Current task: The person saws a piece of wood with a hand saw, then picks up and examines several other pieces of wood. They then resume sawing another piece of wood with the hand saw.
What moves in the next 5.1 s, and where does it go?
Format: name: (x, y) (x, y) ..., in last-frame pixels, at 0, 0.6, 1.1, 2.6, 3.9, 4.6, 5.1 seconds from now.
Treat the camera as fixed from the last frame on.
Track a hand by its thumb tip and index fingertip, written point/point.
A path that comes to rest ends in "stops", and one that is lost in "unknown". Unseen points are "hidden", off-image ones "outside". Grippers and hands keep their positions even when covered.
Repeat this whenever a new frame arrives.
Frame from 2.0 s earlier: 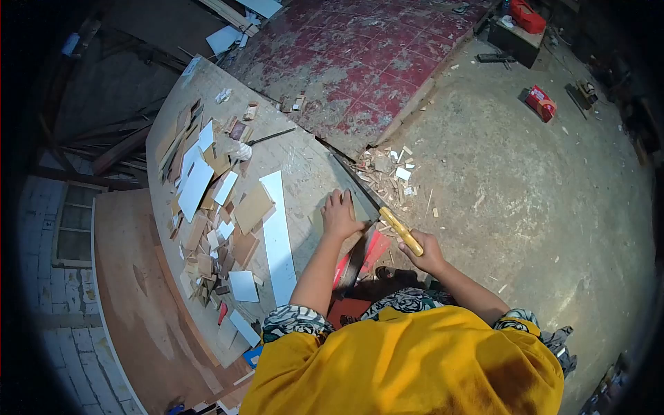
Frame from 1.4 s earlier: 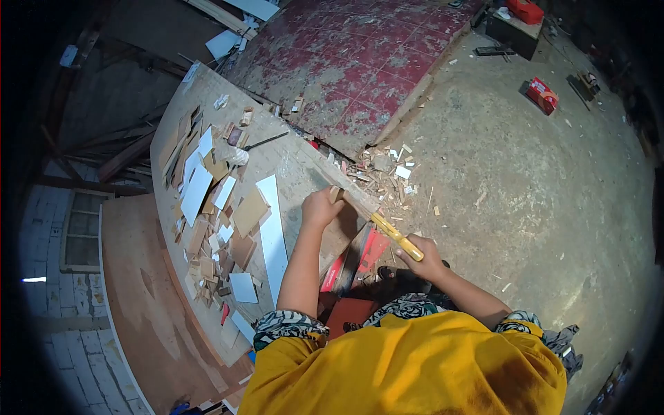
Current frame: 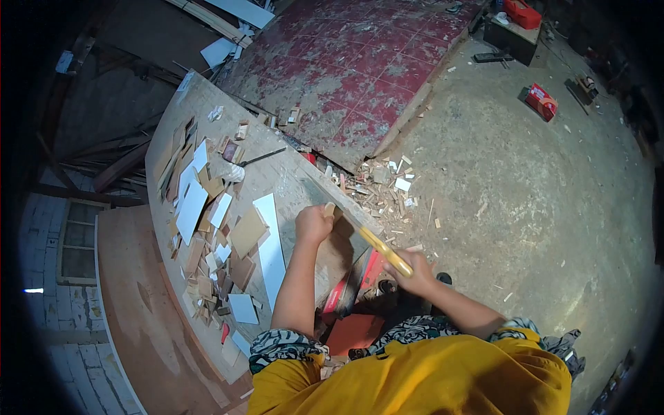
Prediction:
hand saw with yellow handle: (357, 225) (356, 223) (359, 224) (362, 234) (368, 219) (363, 222) (356, 209)
tan rectangular wooden board: (329, 214) (327, 210) (328, 211) (323, 205) (320, 199) stops
left hand: (331, 217)/(326, 211) (327, 214)/(323, 211) (328, 214)/(323, 209) (325, 208)/(320, 205) (323, 202)/(317, 197) stops
right hand: (382, 265)/(390, 262) (385, 266)/(395, 267) (384, 264)/(390, 263) (389, 279)/(395, 277) (392, 266)/(398, 268) (390, 266)/(398, 268) (381, 254)/(389, 254)

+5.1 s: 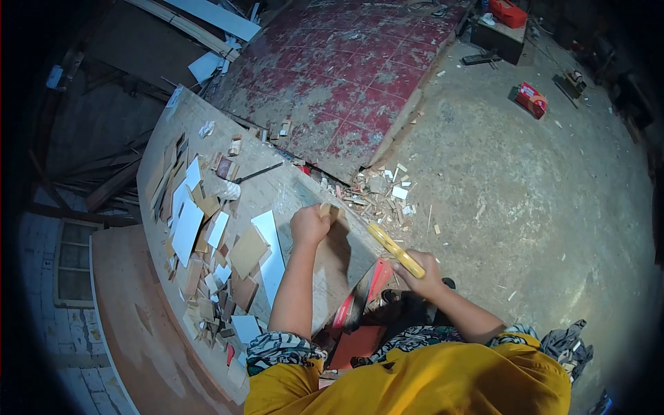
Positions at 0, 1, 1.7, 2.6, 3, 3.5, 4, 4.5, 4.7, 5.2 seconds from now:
hand saw with yellow handle: (364, 223) (378, 237) (372, 248) (349, 212) (350, 223) (401, 229) (354, 222) (385, 247) (427, 237) (407, 241)
tan rectangular wooden board: (324, 214) (325, 212) (324, 212) (325, 215) (325, 215) (325, 214) (324, 214) (326, 216) (333, 245) (340, 246)
left hand: (327, 216)/(321, 214) (326, 215)/(319, 212) (328, 215)/(320, 210) (329, 217)/(321, 215) (329, 216)/(320, 215) (329, 215)/(316, 212) (326, 214)/(318, 212) (329, 217)/(322, 214) (351, 254)/(345, 240) (355, 268)/(338, 227)
right hand: (394, 268)/(401, 268) (405, 282)/(408, 278) (401, 291)/(405, 289) (377, 251)/(384, 249) (379, 263)/(383, 259) (435, 275)/(440, 275) (379, 261)/(381, 256) (415, 289)/(416, 283) (448, 276)/(449, 276) (437, 279)/(440, 278)

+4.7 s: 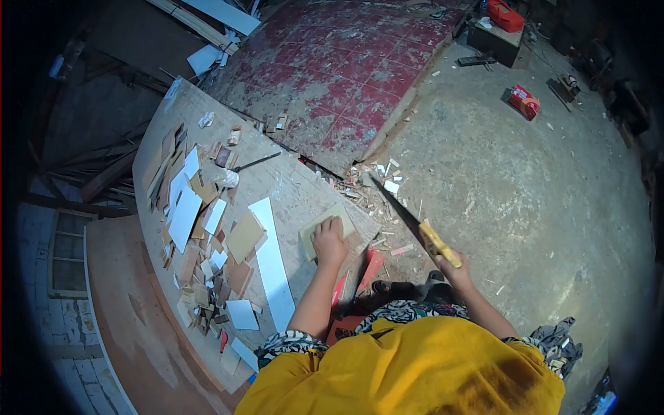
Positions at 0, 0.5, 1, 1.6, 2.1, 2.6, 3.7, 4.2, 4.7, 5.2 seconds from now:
hand saw with yellow handle: (415, 223) (400, 222) (365, 228) (361, 233) (370, 243) (353, 226) (346, 218) (390, 228) (378, 228) (334, 226)
tan rectangular wooden board: (327, 230) (331, 233) (320, 214) (321, 223) (343, 233) (334, 228) (336, 222) (331, 230) (329, 234) (265, 274)
left hand: (344, 238)/(338, 226) (347, 253)/(332, 213) (326, 220)/(318, 214) (328, 224)/(323, 217) (343, 237)/(337, 232) (336, 230)/(332, 223) (337, 229)/(332, 224) (331, 222)/(326, 217) (330, 226)/(323, 219) (259, 266)/(258, 255)
right hand: (435, 260)/(436, 261) (424, 261)/(427, 261) (389, 267)/(400, 270) (383, 273)/(391, 270) (395, 285)/(401, 283) (381, 266)/(386, 262) (373, 257)/(378, 254) (420, 267)/(426, 269) (409, 266)/(414, 263) (364, 263)/(374, 255)

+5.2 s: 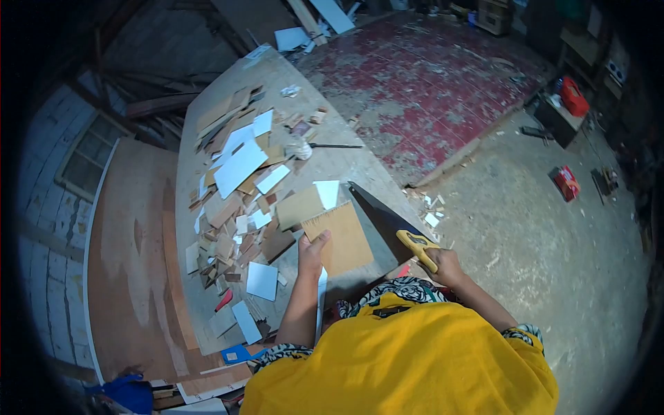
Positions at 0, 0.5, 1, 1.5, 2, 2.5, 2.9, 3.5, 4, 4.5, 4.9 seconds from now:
hand saw with yellow handle: (394, 226) (336, 198) (331, 193) stops
tan rectangular wooden board: (338, 239) (307, 244) (337, 206) (333, 224) (310, 242) (315, 259) (317, 261) (317, 261) (322, 259) stops
white square board: (261, 280) (261, 280) (261, 280) (261, 280) (261, 280) (261, 280) (262, 275) (307, 240) (300, 241) (299, 256) (308, 219)
left hand: (327, 232)/(326, 223) (323, 262)/(319, 246) (355, 238)/(337, 204) (352, 246)/(317, 214) (292, 264)/(290, 256) (307, 280)/(308, 277) (279, 282)/(246, 262) (323, 257)/(284, 223) (336, 283)/(295, 271) (336, 280)/(303, 275) (337, 277)/(302, 273)
right hand: (418, 264)/(428, 261) (347, 223)/(341, 214) (340, 186)/(333, 190) (338, 210)/(336, 215) (334, 222)/(327, 219) (337, 242)/(334, 230) (350, 238)/(342, 224) (331, 229)/(330, 219) (301, 228)/(294, 229) (301, 246)/(296, 247) (313, 215)/(313, 213)

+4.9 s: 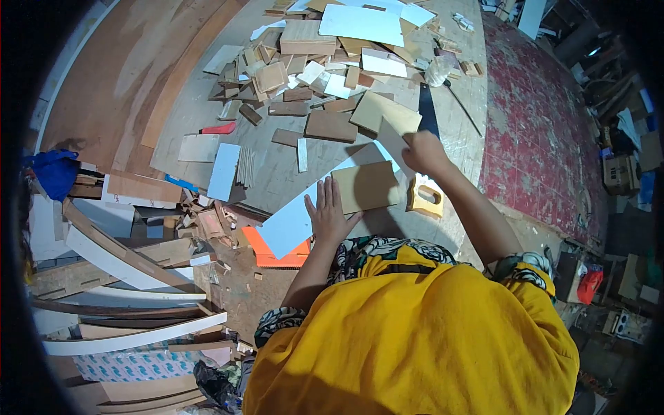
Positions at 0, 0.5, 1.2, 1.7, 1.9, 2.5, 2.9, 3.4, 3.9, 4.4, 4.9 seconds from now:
tan rectangular wooden board: (365, 187) (369, 183) (375, 178) (362, 171) (361, 171) (362, 169) (364, 144) (369, 141) (369, 143) (372, 148) (339, 168)
white square board: (395, 145) (409, 161) (411, 153) (387, 142) (389, 146) (388, 148) (405, 117) (436, 103) (416, 124) (412, 136) (395, 135)
right hand: (407, 150)/(406, 145) (419, 170)/(422, 168) (411, 176)/(415, 181) (391, 164)/(400, 170) (393, 168)/(403, 176) (393, 172)/(397, 168) (409, 148)/(408, 142) (429, 144)/(424, 136) (428, 160)/(425, 151) (423, 165)/(422, 155) (397, 156)/(397, 162)

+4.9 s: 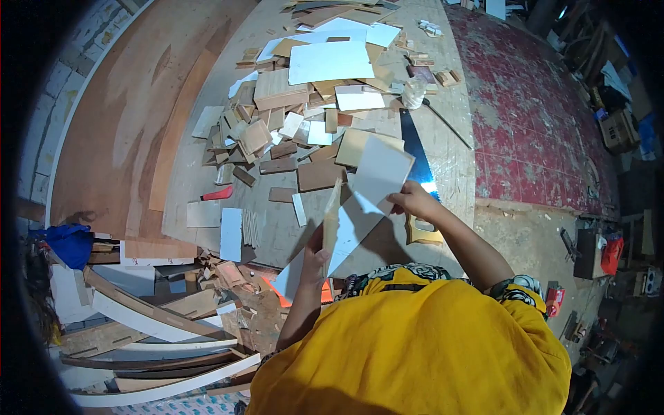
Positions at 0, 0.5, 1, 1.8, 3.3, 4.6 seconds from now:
hand saw with yellow handle: (421, 174) (421, 174) (421, 174) (448, 216) (458, 310) (463, 308)
tan rectangular wooden board: (332, 223) (336, 235) (381, 229) (389, 253) (405, 255) (406, 256)
white square board: (382, 173) (334, 176) stops
left hand: (328, 251)/(329, 218) (322, 261)/(338, 220) (378, 264)/(371, 218) (381, 280)/(380, 241) (426, 273)/(437, 243) (428, 273)/(437, 244)
right hand: (386, 197)/(387, 202) (358, 180)/(350, 192) (411, 187)/(402, 192) (441, 267)/(447, 251) (425, 343)/(431, 344) (431, 346)/(436, 347)

